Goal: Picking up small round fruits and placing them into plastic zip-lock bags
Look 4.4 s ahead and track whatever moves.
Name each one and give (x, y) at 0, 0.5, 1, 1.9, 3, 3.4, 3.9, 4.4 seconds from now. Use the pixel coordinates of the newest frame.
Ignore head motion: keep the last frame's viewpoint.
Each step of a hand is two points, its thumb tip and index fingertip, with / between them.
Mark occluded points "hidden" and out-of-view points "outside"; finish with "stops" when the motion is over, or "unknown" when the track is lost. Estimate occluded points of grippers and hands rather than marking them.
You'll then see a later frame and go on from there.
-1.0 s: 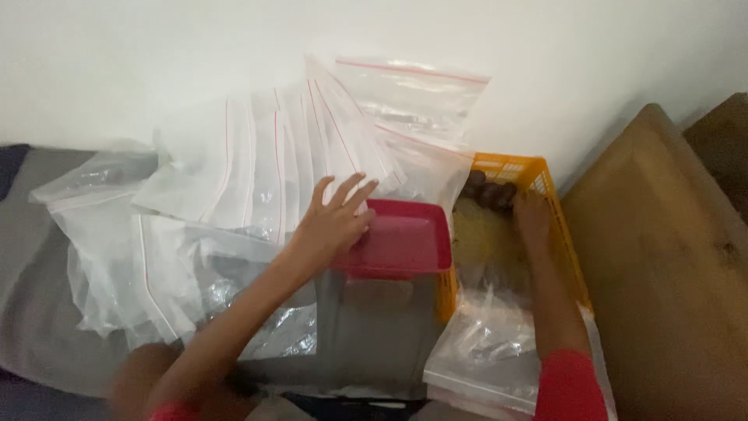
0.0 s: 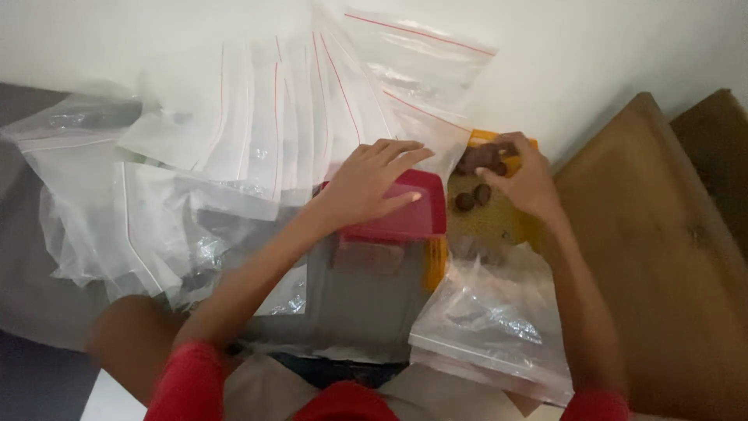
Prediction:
small round dark brown fruit: (496, 159) (422, 181) (407, 192) (401, 200) (402, 209) (402, 209) (370, 215) (361, 218)
small round dark brown fruit: (464, 202) (464, 202) (464, 202) (464, 202) (439, 164) (407, 180) (398, 205) (398, 205)
left hand: (418, 195)/(430, 153) (416, 199)/(429, 169) (397, 201)/(421, 179) (400, 190)/(414, 179) (430, 196)/(437, 147) (404, 204)/(408, 168) (367, 207)/(380, 196) (367, 211)/(387, 197)
right hand: (480, 172)/(495, 142) (423, 199)/(432, 168) (448, 177)/(451, 157) (461, 202)/(457, 190) (439, 177)/(446, 152) (405, 200)/(407, 170) (471, 157)/(483, 143) (492, 191)/(498, 185)

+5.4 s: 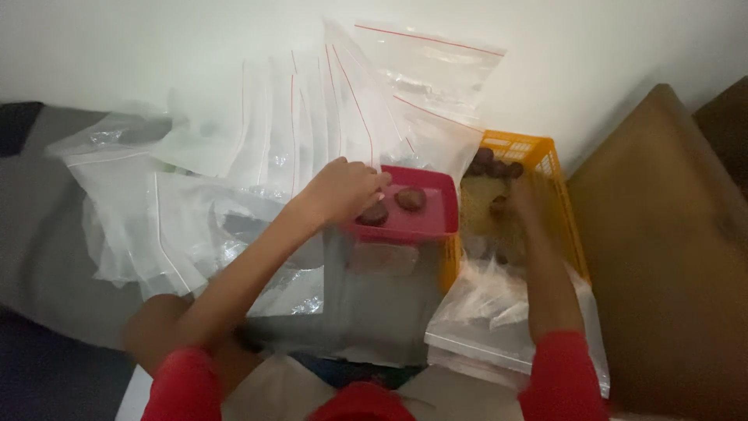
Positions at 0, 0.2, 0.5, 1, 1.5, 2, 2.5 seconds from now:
small round dark brown fruit: (499, 207) (509, 185) (504, 156) (437, 183) (416, 196) (420, 205) (412, 197)
left hand: (381, 195)/(379, 189) (388, 191)/(391, 180) (432, 191)/(439, 155) (436, 199)/(437, 167) (417, 214)/(423, 177) (424, 222)/(424, 196) (412, 183)/(408, 174)
right hand: (505, 188)/(513, 191) (503, 191)/(514, 184) (493, 170)/(504, 145) (426, 200)/(432, 171) (444, 203)/(443, 177) (456, 201)/(461, 188) (454, 203)/(454, 186)

